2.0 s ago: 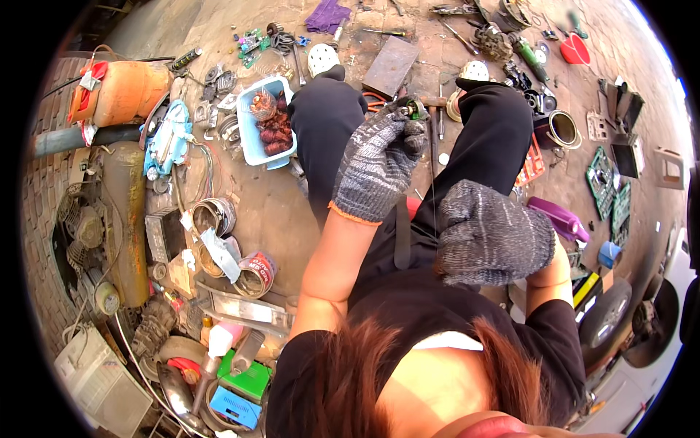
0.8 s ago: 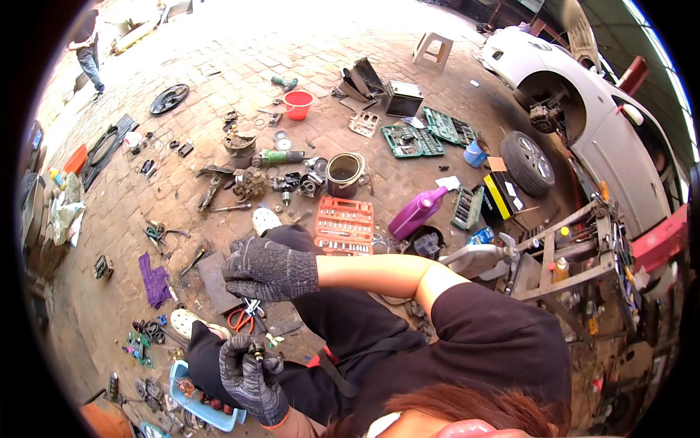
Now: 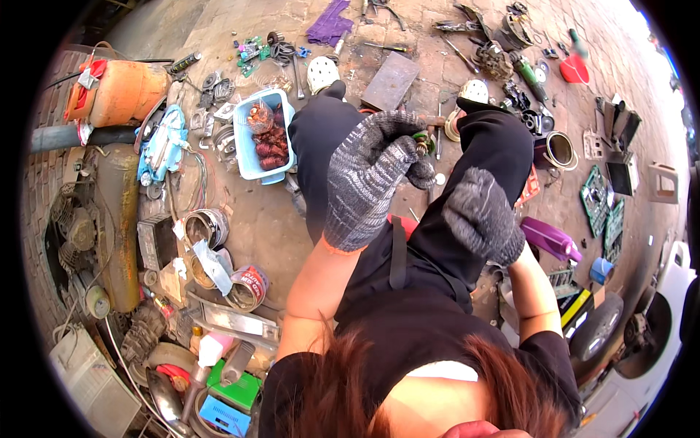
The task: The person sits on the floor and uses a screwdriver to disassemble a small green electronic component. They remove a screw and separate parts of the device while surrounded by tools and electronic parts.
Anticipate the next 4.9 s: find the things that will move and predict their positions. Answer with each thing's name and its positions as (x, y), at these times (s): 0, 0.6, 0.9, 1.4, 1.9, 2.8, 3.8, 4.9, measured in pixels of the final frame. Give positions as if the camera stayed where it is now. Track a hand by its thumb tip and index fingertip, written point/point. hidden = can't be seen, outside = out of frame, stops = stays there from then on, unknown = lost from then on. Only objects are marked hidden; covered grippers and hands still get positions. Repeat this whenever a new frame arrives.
small green motor rotor: (422, 142) (393, 145) (422, 159) (375, 125) (385, 162) (436, 190) (414, 167) (411, 159)
small coil of copper wire: hidden hidden hidden (455, 289) (459, 253) (463, 182) (463, 211) hidden
left hand: (409, 143)/(414, 124) (379, 147)/(386, 125) (410, 165)/(412, 148) (361, 131)/(363, 116) (372, 165)/(376, 145) (427, 205)/(441, 164) (425, 190)/(414, 151) (414, 182)/(403, 147)
right hand: (450, 220)/(452, 211) (446, 203)/(449, 196) (535, 179)/(529, 148) (470, 304)/(456, 279) (439, 247)/(427, 223) (463, 199)/(465, 174) (468, 217)/(463, 201) (446, 241)/(442, 231)

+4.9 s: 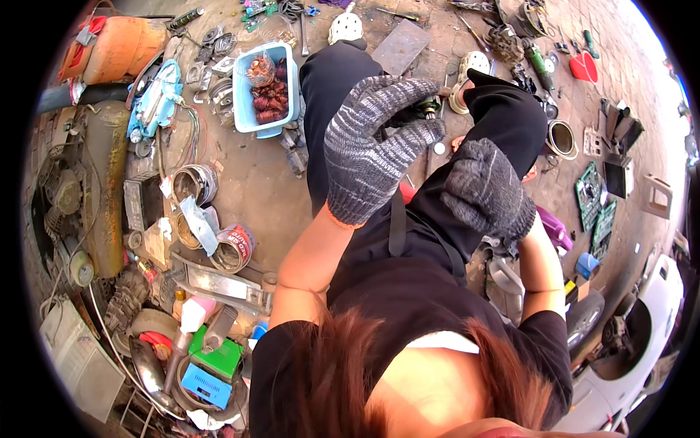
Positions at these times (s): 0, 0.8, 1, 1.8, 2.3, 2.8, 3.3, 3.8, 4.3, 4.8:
small green motor rotor: (430, 106) (414, 104) (442, 137) (398, 118) (428, 110) (441, 116) (391, 95) hidden hidden hidden
small coil of copper wire: hidden (481, 206) hidden hidden hidden hidden (501, 122) (510, 131) (538, 126) (534, 124)
left hand: (431, 131)/(423, 92) (416, 123)/(417, 93) (439, 155)/(449, 115) (400, 143)/(400, 96) (424, 128)/(428, 92) (432, 136)/(443, 95) (406, 102)/(411, 78) (488, 151)/(487, 104) (483, 148)/(486, 133) (488, 150)/(487, 133)
right hand: (452, 201)/(450, 189) (480, 232)/(481, 206) (548, 75)/(546, 54) (505, 78)/(508, 68) (549, 89)/(547, 44) (496, 81)/(477, 48) (513, 117)/(496, 102) (522, 138)/(505, 114) (548, 124)/(550, 152) (555, 138)/(539, 128)

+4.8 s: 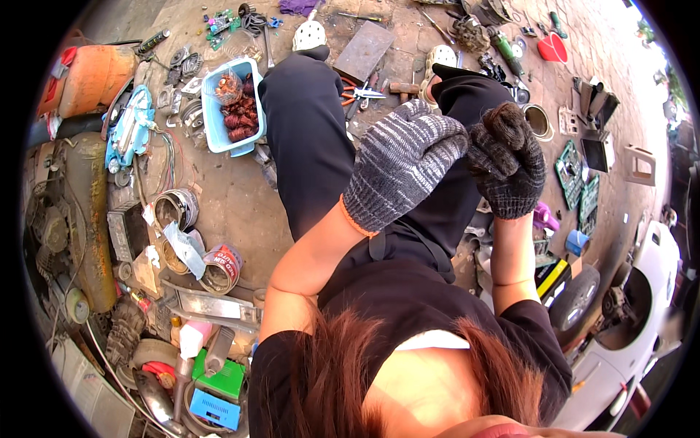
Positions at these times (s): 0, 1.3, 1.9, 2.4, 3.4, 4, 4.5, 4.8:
small green motor rotor: hidden hidden hidden (412, 161) hidden hidden hidden (400, 208)
small coil of copper wire: (505, 115) (465, 161) (460, 112) (448, 171) (453, 163) (424, 245) (429, 208) (436, 204)
left hand: (460, 146)/(458, 129) (432, 157)/(434, 143) (420, 137)/(419, 115) (442, 218)/(448, 138) (454, 207)/(448, 150) (424, 264)/(419, 230) (438, 235)/(430, 183) (434, 225)/(433, 179)
right hand: (528, 127)/(511, 118) (471, 174)/(457, 166) (508, 135)/(458, 107) (452, 208)/(440, 157) (465, 186)/(438, 156) (448, 272)/(420, 248) (447, 225)/(434, 210) (452, 219)/(440, 198)

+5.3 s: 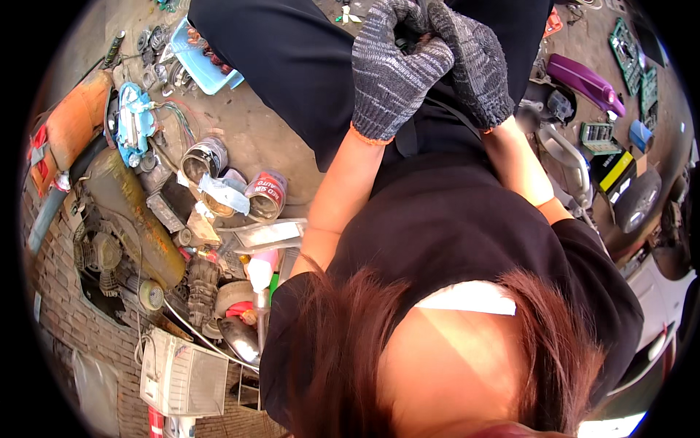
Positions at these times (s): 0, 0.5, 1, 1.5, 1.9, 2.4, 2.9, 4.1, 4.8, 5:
small coil of copper wire: (424, 41) (429, 20) (421, 63) (431, 10) (419, 29) (438, 60) (468, 108) (473, 90) (440, 40) (449, 54)
left hand: (441, 42)/(426, 19) (451, 43)/(426, 17) (442, 81)/(423, 53) (412, 37)/(393, 18) (410, 43)/(396, 22) (424, 66)/(400, 30) (473, 145)/(462, 73) (470, 115)/(458, 93) (403, 68)/(418, 35) (412, 76)/(425, 48)
right hand: (423, 20)/(415, 21) (445, 49)/(439, 10) (438, 89)/(433, 52) (526, 33)/(424, 13) (415, 88)/(408, 29) (441, 105)/(427, 66) (473, 123)/(465, 94) (467, 95)/(466, 55) (473, 59)/(451, 31) (464, 73)/(457, 41)

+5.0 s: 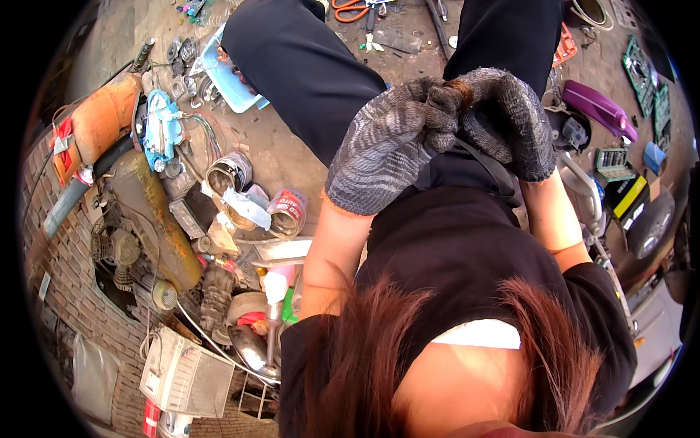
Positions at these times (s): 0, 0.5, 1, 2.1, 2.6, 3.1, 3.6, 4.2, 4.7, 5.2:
small green motor rotor: hidden (414, 114) (409, 118) hidden hidden hidden (344, 88) hidden hidden hidden
small coil of copper wire: (459, 93) (458, 102) (470, 100) (397, 43) (386, 15) (400, 25) (414, 37) (423, 39) (430, 40) (458, 42)
left hand: (422, 119)/(436, 90) (430, 126)/(436, 109) (459, 120)/(449, 88) (391, 62)/(383, 37) (375, 35)/(375, 7) (412, 60)/(394, 3) (414, 72)/(376, 12) (425, 62)/outside (420, 66)/(406, 22) (429, 74)/(430, 31)
right hand: (474, 109)/(469, 78) (472, 112)/(462, 92) (468, 114)/(466, 85) (581, 14)/outside (421, 38)/outside (423, 30)/(420, 10) (431, 39)/(425, 17) (430, 44)/(430, 7) (446, 47)/(438, 14) (471, 40)/outside

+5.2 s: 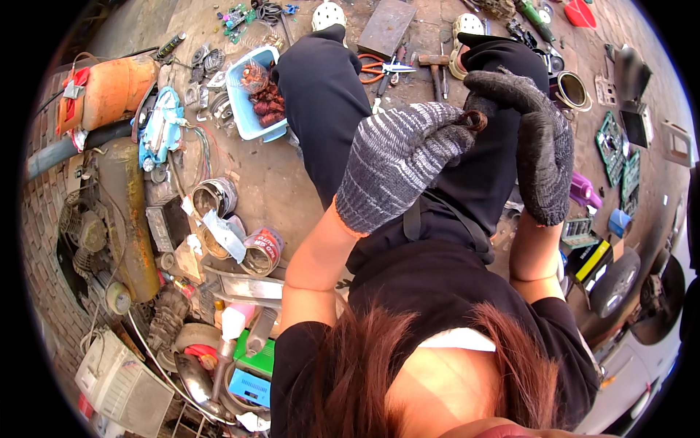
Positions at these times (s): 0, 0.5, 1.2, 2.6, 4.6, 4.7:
small green motor rotor: hidden hidden hidden (421, 98) (440, 114) (445, 108)
small coil of copper wire: (475, 120) (475, 113) (475, 104) (489, 102) (496, 120) (500, 106)
left hand: (450, 140)/(457, 109) (458, 147)/(461, 123) (458, 118)/(466, 128) (399, 98)/(421, 66) (418, 102)/(448, 89) (430, 110)/(448, 92)
right hand: (486, 121)/(482, 88) (478, 137)/(474, 110) (486, 110)/(478, 67) (502, 103)/(491, 91) (512, 117)/(499, 98) (514, 110)/(502, 91)

